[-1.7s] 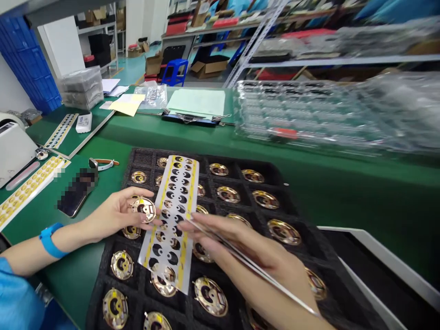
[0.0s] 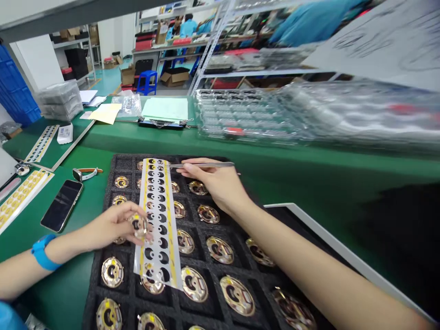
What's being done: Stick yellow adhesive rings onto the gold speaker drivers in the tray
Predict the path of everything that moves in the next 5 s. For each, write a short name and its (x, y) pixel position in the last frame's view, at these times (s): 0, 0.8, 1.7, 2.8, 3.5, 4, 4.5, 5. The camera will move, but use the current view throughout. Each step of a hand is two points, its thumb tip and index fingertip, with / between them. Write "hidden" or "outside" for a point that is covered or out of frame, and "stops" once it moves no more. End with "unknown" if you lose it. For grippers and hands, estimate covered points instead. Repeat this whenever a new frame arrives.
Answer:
metal tweezers: (203, 165) (185, 164) (189, 163) (174, 219) (183, 225) (186, 228) stops
gold speaker driver: (138, 225) (146, 169) (148, 168) (128, 228) stops
yellow adhesive ring: hidden hidden (160, 164) (127, 227) stops
left hand: (140, 226)/(147, 215) (144, 173)/(150, 162) (144, 173)/(152, 162) (129, 242)/(139, 218) (129, 244)/(142, 222) (134, 241)/(141, 221) (134, 236)/(140, 221) (134, 233)/(139, 221)
right hand: (180, 164)/(182, 164) (168, 162)/(165, 161) (173, 161)/(171, 164) (159, 219)/(153, 222) (163, 225)/(156, 226) (161, 225)/(152, 227) stops

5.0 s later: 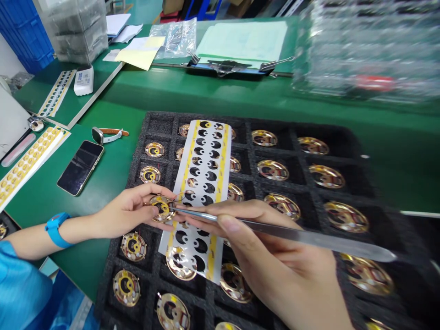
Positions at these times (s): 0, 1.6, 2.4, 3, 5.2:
metal tweezers: (285, 233) (347, 246) (320, 173) (309, 173) (340, 129)
gold speaker driver: (161, 208) (153, 209) (151, 204) (148, 213) hidden
yellow adhesive ring: (161, 207) (154, 209) (153, 205) (150, 213) hidden
left hand: (167, 214)/(176, 200) (170, 207)/(166, 206) (148, 209)/(165, 199) (156, 213)/(158, 208) unknown
right hand: (216, 212)/(202, 219) (258, 210)/(252, 198) (278, 159)/(261, 167) (271, 159)/(254, 168) (314, 99)/(293, 98)

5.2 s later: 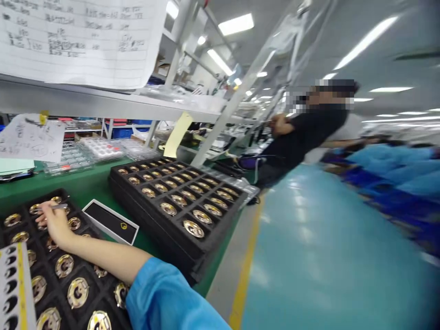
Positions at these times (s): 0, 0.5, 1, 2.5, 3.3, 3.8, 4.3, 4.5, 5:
metal tweezers: (56, 207) (54, 212) (56, 213) (40, 231) (40, 231) (39, 230) (55, 217) (50, 218) (30, 237)
mostly used adhesive ring sheet: (14, 289) (16, 304) (19, 329) outside stops
yellow adhesive ring: hidden hidden hidden (10, 266) (10, 266) (9, 261) (24, 232) (17, 234) outside
right hand: (37, 204)/(36, 203) (34, 211)/(33, 210) (34, 219)/(34, 216) (18, 248)/(27, 247) (18, 248)/(27, 246) (25, 237)/(32, 238) (42, 216)/(42, 221) (34, 221)/(40, 221) (10, 244)/(21, 242)

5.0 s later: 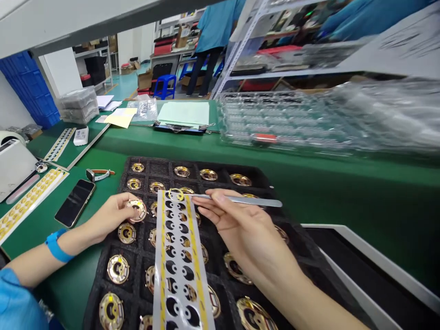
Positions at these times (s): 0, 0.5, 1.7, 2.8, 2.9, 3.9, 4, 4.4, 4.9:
metal tweezers: (235, 199) (208, 227) (218, 233) (216, 231) (218, 231) (222, 237) (221, 237) (224, 241) (205, 267)
gold speaker driver: (136, 210) (145, 233) (150, 243) (150, 242) (150, 242) (150, 241) (150, 242) (149, 242) (145, 240)
yellow adhesive ring: (176, 195) (148, 234) (151, 243) (152, 243) (152, 243) (151, 241) (151, 242) (151, 243) (147, 241)
left hand: (143, 214)/(140, 210) (150, 254)/(156, 225) (152, 262)/(163, 235) (151, 260)/(163, 233) (151, 260)/(163, 233) (155, 252)/(162, 234) (155, 250)/(161, 233) (153, 249)/(160, 234) (160, 248)/(154, 233)
right hand: (212, 192)/(208, 193) (180, 228)/(176, 237) (182, 236)/(176, 240) (184, 233)/(180, 237) (182, 235)/(178, 238) (180, 234)/(169, 240) (178, 234)/(167, 237) (178, 240)/(168, 240) (175, 257)/(158, 241)

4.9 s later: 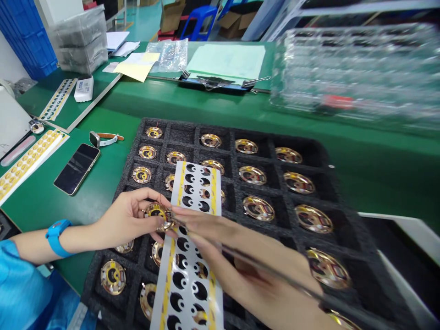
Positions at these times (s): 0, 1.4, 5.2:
metal tweezers: (251, 261) (387, 184) (324, 166)
gold speaker driver: (159, 216) (156, 164) (176, 130)
full yellow adhesive ring sheet: (27, 161) (27, 161) (13, 142)
yellow adhesive ring: (159, 215) (158, 163) hidden
left hand: (176, 226)/(169, 208) (159, 163)/(166, 159) (17, 144)/(18, 146)
right hand: (196, 238)/(182, 223) (283, 161)/(276, 167) (258, 151)/(257, 160)

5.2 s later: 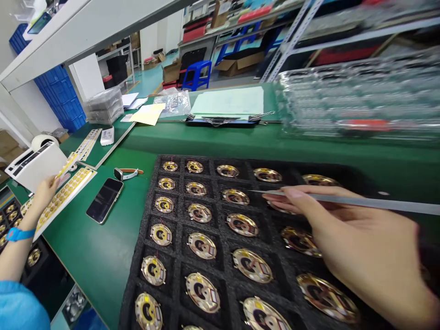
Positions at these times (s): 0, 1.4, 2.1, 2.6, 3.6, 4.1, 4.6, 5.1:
metal tweezers: (347, 200) (341, 197) (246, 186) (243, 197) (287, 178) (336, 197) (331, 202) (321, 208)
full yellow adhesive ring sheet: (58, 176) (243, 292) (246, 276) stops
left hand: (62, 178)/(62, 179) (229, 259)/(245, 266) (193, 189)/(194, 183) (191, 191)/(199, 188) (190, 186)/(206, 186) (222, 202)/(215, 199) (212, 246)/(236, 234) (219, 236)/(240, 230)
right hand: (273, 186)/(282, 193) (284, 183)/(276, 187) (216, 185)/(213, 184) (215, 195)/(208, 194) (242, 176)/(242, 177) (281, 190)/(274, 190) (281, 197)/(268, 200) (266, 206)/(261, 206)

